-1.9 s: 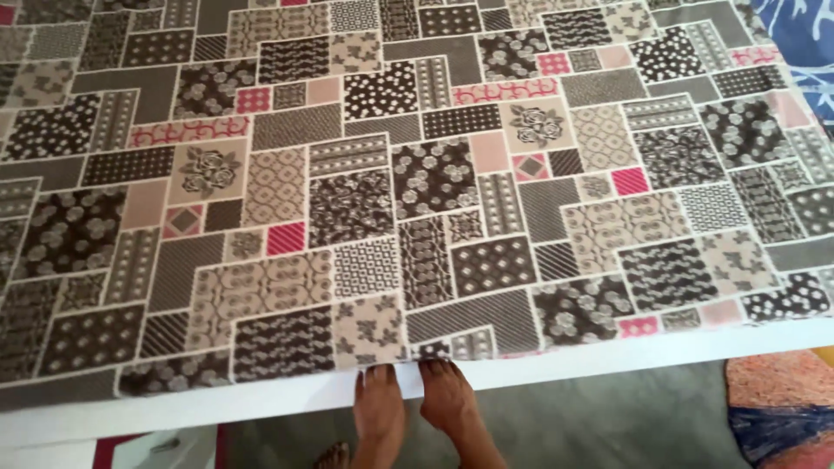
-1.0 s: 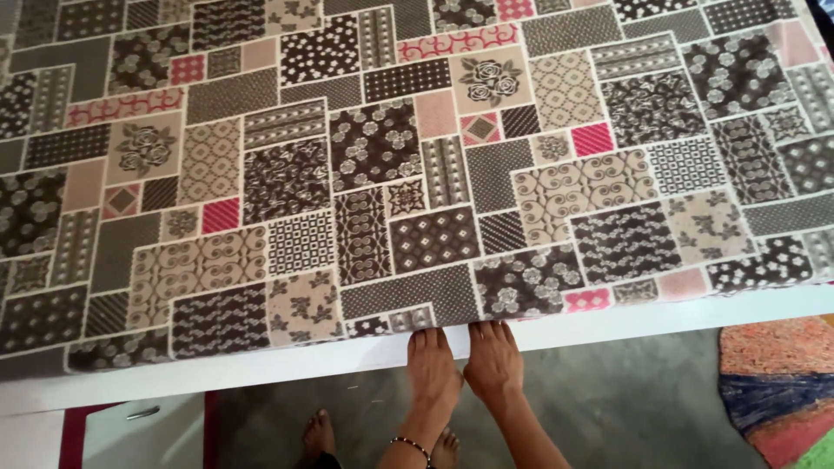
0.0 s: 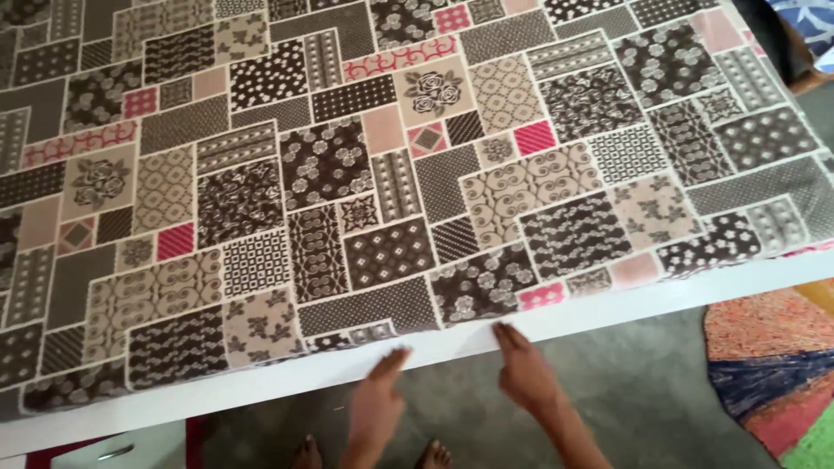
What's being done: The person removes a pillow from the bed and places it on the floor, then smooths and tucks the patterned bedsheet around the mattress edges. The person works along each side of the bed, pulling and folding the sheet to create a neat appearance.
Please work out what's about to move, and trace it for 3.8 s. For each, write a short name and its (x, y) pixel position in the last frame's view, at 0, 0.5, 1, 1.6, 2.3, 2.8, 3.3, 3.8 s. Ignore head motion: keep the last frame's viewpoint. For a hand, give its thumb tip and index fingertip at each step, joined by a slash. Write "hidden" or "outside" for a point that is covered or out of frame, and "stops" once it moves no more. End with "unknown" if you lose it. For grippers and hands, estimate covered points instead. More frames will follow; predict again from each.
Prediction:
patchwork patterned bedsheet: (391, 176) (416, 181) (411, 188) (411, 179) (429, 193) (369, 202) (274, 193) (284, 171)
left hand: (390, 387)/(411, 347) (497, 383)/(483, 337) (494, 379)/(483, 334) (512, 393)/(498, 345) (565, 404)/(545, 344) (471, 408)/(499, 388) (318, 264)/(320, 229) (348, 367)/(350, 324)
right hand: (508, 369)/(494, 326) (506, 358)/(505, 328) (513, 369)/(506, 328) (569, 384)/(552, 342) (576, 377)/(570, 338) (525, 365)/(516, 346) (340, 252)/(345, 217) (376, 357)/(374, 316)

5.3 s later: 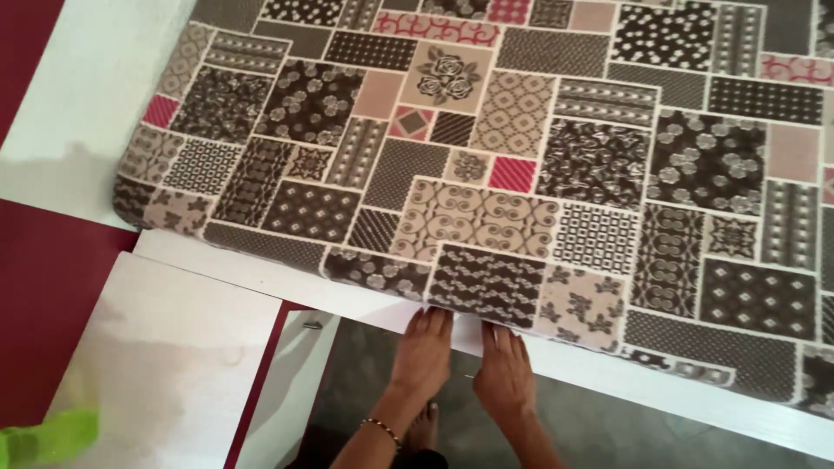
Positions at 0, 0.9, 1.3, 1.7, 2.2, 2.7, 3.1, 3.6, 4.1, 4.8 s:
patchwork patterned bedsheet: (508, 163) (472, 163) (421, 172) (402, 173) (386, 166) (349, 157) (338, 162) (287, 156) (261, 173) (251, 146)
left hand: (441, 348)/(450, 309) (344, 332)/(367, 294) (316, 304)/(319, 284) (312, 304)/(318, 295) (301, 317)/(314, 298) (227, 313)/(235, 282) (238, 327)/(238, 291) (128, 306)/(145, 277) (155, 298)/(150, 269) (121, 313)/(136, 292)
right hand: (491, 363)/(489, 319) (434, 365)/(438, 332) (319, 332)/(330, 283) (313, 327)/(330, 292) (336, 335)/(334, 295) (276, 334)/(280, 288) (268, 334)/(280, 293) (205, 340)/(214, 305) (167, 305)/(165, 268) (185, 325)/(165, 297)

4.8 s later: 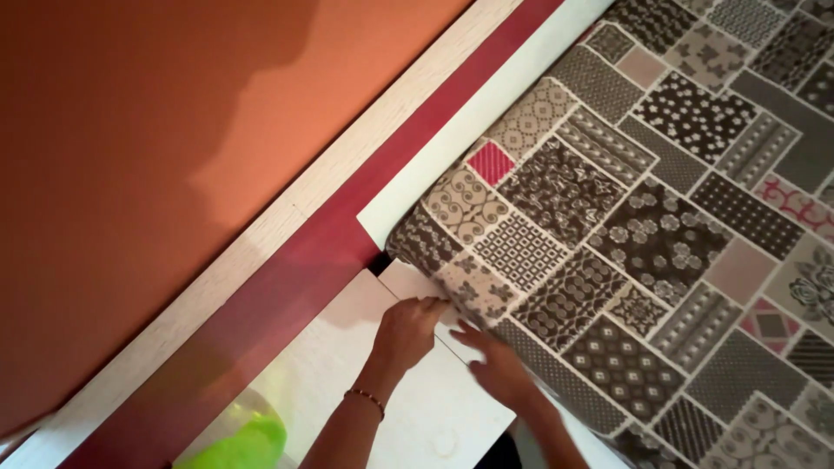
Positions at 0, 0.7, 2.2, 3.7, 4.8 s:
patchwork patterned bedsheet: (658, 234) (651, 242) (558, 242) (651, 255) (632, 282)
left hand: (428, 325)/(447, 309) (585, 384)/(595, 341) (439, 305)/(400, 258) unknown
right hand: (477, 363)/(462, 321) (669, 334)/(714, 327) (406, 245)/(411, 224) (745, 350)/(761, 333) (572, 192)/(557, 175)

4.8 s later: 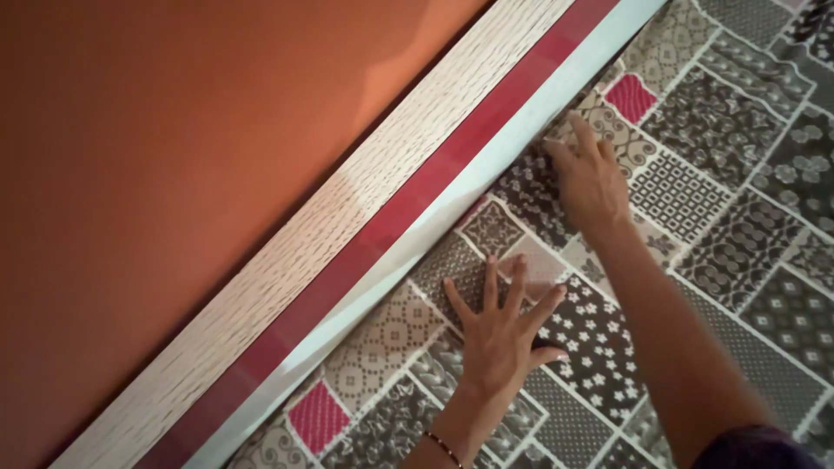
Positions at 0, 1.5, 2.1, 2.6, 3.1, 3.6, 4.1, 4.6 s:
patchwork patterned bedsheet: (625, 293) (670, 250) (674, 244) (700, 239) (731, 241) (701, 252) (707, 266) (738, 258)
left hand: (565, 366)/(562, 285) (498, 241)/(485, 204) (496, 265)/(463, 215) (458, 278)/(447, 226) (456, 275)/(441, 223) (688, 374)/(717, 328) (651, 290)/(641, 206) (647, 288)/(638, 186)
right hand: (567, 168)/(550, 144) (494, 223)/(501, 185) (500, 196)/(511, 175) (488, 204)/(491, 187) (504, 241)/(491, 196) outside (615, 128)/(646, 94) (591, 144)/(598, 118)

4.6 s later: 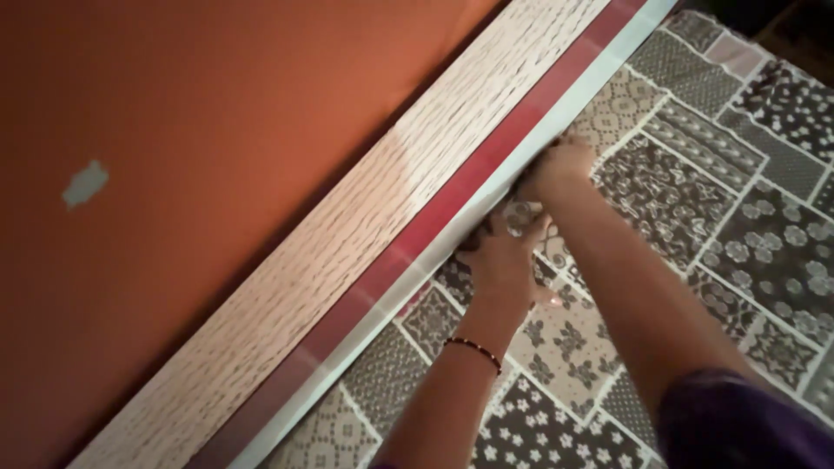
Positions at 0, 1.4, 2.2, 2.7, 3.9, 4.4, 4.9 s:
patchwork patterned bedsheet: (639, 280) (764, 303) (723, 242) (726, 243) (708, 313) (667, 341) (642, 344)
left hand: (557, 307)/(548, 211) (574, 290)/(569, 232) (655, 326)/(693, 211) (635, 273)/(644, 198) (501, 309)/(490, 267) (476, 318)/(465, 282) (508, 368)/(512, 328)
right hand: (513, 173)/(522, 149) (698, 243)/(728, 212) (627, 90)/(663, 49) (564, 148)/(584, 115) (507, 267)/(517, 231) (480, 289)/(489, 265) (590, 303)/(644, 275)

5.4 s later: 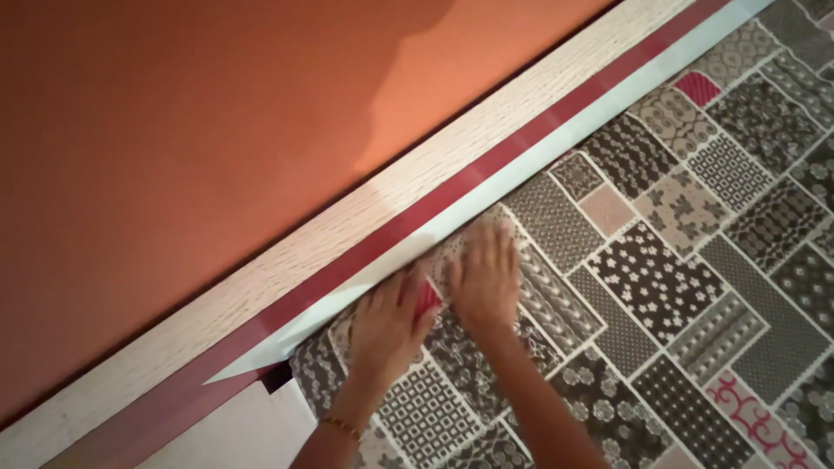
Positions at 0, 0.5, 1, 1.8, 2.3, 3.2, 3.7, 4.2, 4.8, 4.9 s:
patchwork patterned bedsheet: (632, 280) (648, 270) (599, 271) (625, 279) (737, 339) (750, 309) (730, 290) (719, 292) outside outside
left hand: (439, 304)/(421, 258) (411, 291)/(403, 264) (342, 309)/(330, 308) (312, 341)/(310, 335) (560, 373)/(576, 339) (448, 291)/(438, 261) (436, 329)/(461, 296) (443, 325)/(454, 313) (582, 359)/(593, 322) (640, 399)/(651, 349)
right hand: (452, 254)/(479, 221) (430, 248)/(449, 231) (372, 305)/(368, 284) (358, 390)/(340, 356) (615, 362)/(660, 348) (469, 373)/(465, 332) (458, 365)/(483, 321) (469, 353)/(473, 318) (595, 396)/(628, 362) (645, 423)/(682, 393)

